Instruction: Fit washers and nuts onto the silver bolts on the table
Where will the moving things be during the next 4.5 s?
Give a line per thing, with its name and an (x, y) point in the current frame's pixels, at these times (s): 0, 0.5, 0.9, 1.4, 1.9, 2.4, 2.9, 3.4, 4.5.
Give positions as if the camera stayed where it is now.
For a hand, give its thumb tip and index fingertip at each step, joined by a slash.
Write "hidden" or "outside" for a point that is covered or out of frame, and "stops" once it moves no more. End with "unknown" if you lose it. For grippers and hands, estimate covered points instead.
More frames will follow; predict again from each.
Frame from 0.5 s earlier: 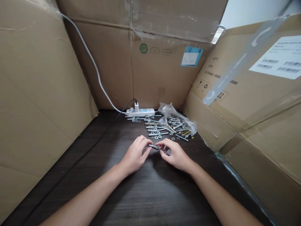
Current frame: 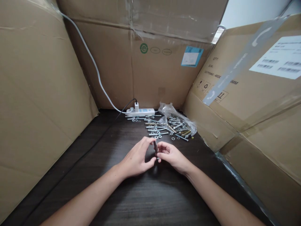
flat silver washer: (162, 152) (162, 152) (162, 152) (162, 152) (162, 153) (160, 147) (160, 144) (160, 144) (157, 148)
left hand: (153, 158)/(157, 142) (150, 156)/(154, 138) (151, 156)/(154, 139) (151, 157)/(154, 139) (151, 157)/(154, 140) (152, 161)/(158, 143) (154, 164)/(162, 143) (156, 164)/(164, 146) (153, 165)/(161, 146)
right hand: (156, 156)/(156, 151) (169, 146)/(165, 143) (173, 154)/(169, 152) (170, 150)/(169, 150) (163, 155)/(162, 153) (162, 148)/(160, 148) (161, 144)/(157, 143) (162, 144)/(160, 143) (160, 149)/(157, 146)

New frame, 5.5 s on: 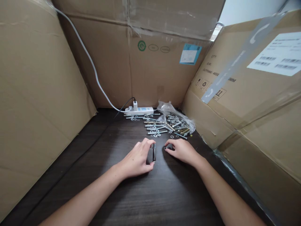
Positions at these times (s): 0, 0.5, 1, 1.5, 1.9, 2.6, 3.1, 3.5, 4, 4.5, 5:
dark silver bolt: (154, 153) (156, 155) (157, 155) (157, 153) (156, 153) (156, 157) (159, 160) (159, 161) (159, 161) (157, 161) (156, 154)
flat silver washer: (154, 145) (156, 148) (157, 148) (157, 147) (156, 147) (156, 151) hidden hidden hidden hidden hidden
thin spring washer: (165, 148) (160, 147) (157, 144) (158, 144) (157, 144) (156, 148) hidden hidden hidden hidden hidden
left hand: (151, 162)/(157, 146) (152, 165)/(159, 147) (154, 166)/(160, 146) (153, 164)/(159, 143) (153, 164)/(159, 144) (153, 167)/(160, 149) (155, 170)/(165, 153) (156, 169)/(166, 154) (155, 170)/(164, 152) (153, 171)/(161, 154) (152, 163)/(157, 145)
right hand: (167, 149)/(166, 147) (162, 148)/(162, 149) (159, 144)/(155, 145) (161, 147)/(156, 142) (160, 147)/(156, 143) (167, 138)/(162, 137) (168, 139)/(158, 137) (164, 141)/(157, 139) (163, 142)/(155, 139) (161, 144)/(154, 140) (157, 147)/(152, 147)

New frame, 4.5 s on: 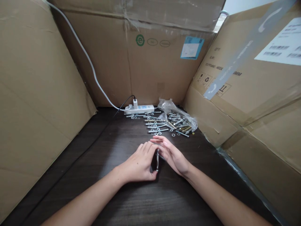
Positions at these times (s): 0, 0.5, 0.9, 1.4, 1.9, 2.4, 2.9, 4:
dark silver bolt: (158, 160) (156, 153) (158, 149) (156, 147) (155, 150) (156, 147) (157, 149) (155, 150)
left hand: (154, 171)/(161, 153) (153, 162)/(158, 144) (154, 157)/(157, 141) (154, 152)/(155, 146) (153, 152)/(154, 150) (151, 146)/(153, 146) (152, 146)/(150, 153) (153, 148)/(151, 154)
right hand: (162, 143)/(155, 139) (157, 146)/(152, 146) (158, 143)/(152, 143) (156, 145)/(153, 148) (155, 149)/(154, 152) (156, 148)/(154, 150) (155, 152)/(154, 152) (156, 149)/(156, 155)

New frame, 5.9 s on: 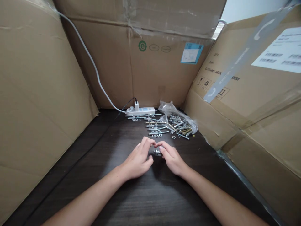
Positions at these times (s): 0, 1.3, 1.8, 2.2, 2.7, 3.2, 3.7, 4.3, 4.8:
dark silver bolt: (159, 153) (159, 153) (165, 139) (184, 117) hidden hidden hidden hidden hidden
silver hex nut: (155, 151) (155, 153) (162, 139) hidden hidden hidden hidden hidden hidden
long silver bolt: (159, 133) (159, 133) (159, 133) (159, 133) (159, 133) (157, 133) (150, 145) (145, 143) (139, 142)
left hand: (152, 154)/(157, 148) (157, 155)/(157, 156) (151, 150)/(153, 146) (148, 149)/(150, 151) (145, 144)/(147, 143) (151, 135)/(152, 135) (150, 146)/(151, 146) (144, 137)/(143, 139) (142, 135)/(144, 138)
right hand: (160, 147)/(155, 149) (159, 148)/(157, 153) (168, 140)/(165, 138) (184, 118)/(184, 117) (179, 123)/(176, 123) (165, 133)/(163, 133) (152, 146)/(148, 140) (157, 147)/(151, 140) (158, 139)/(156, 138)

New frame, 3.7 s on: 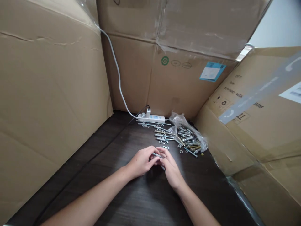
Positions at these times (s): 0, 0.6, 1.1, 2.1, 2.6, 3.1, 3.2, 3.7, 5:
long silver bolt: (159, 156) (155, 153) (149, 151) (156, 154) (155, 153) (153, 154) (153, 154) (155, 156) (156, 155)
flat silver washer: (167, 148) (166, 148) (164, 148) (158, 153) (157, 153) (156, 152) (156, 153) (157, 155) hidden
thin spring washer: (161, 147) (161, 147) (161, 147) (161, 147) (161, 147) (161, 147) (161, 148) (161, 150) (158, 154)
left hand: (159, 157)/(160, 156) (155, 147)/(153, 148) (153, 144)/(153, 147) (158, 154)/(156, 160) (156, 153)/(158, 155) (156, 151)/(157, 155) (156, 152)/(157, 155) (157, 153)/(157, 157) (158, 155)/(157, 158)
right hand: (160, 157)/(157, 150) (165, 158)/(160, 150) (166, 149)/(164, 148) (163, 154)/(158, 151) (161, 156)/(155, 150) (163, 150)/(162, 147) (162, 150)/(161, 148) (163, 152)/(161, 151) (161, 157)/(157, 152)

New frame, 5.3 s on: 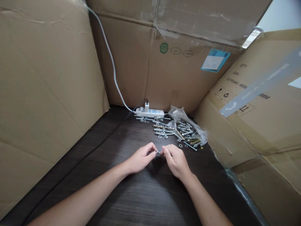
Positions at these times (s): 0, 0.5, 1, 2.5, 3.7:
left hand: (157, 152)/(156, 155) (157, 152)/(157, 154) (157, 153)/(157, 154) (155, 153)/(157, 149) (157, 155)/(158, 153)
right hand: (163, 148)/(161, 155) (162, 151)/(161, 156) (161, 153)/(160, 157) (162, 151)/(165, 163) (159, 153)/(162, 163)

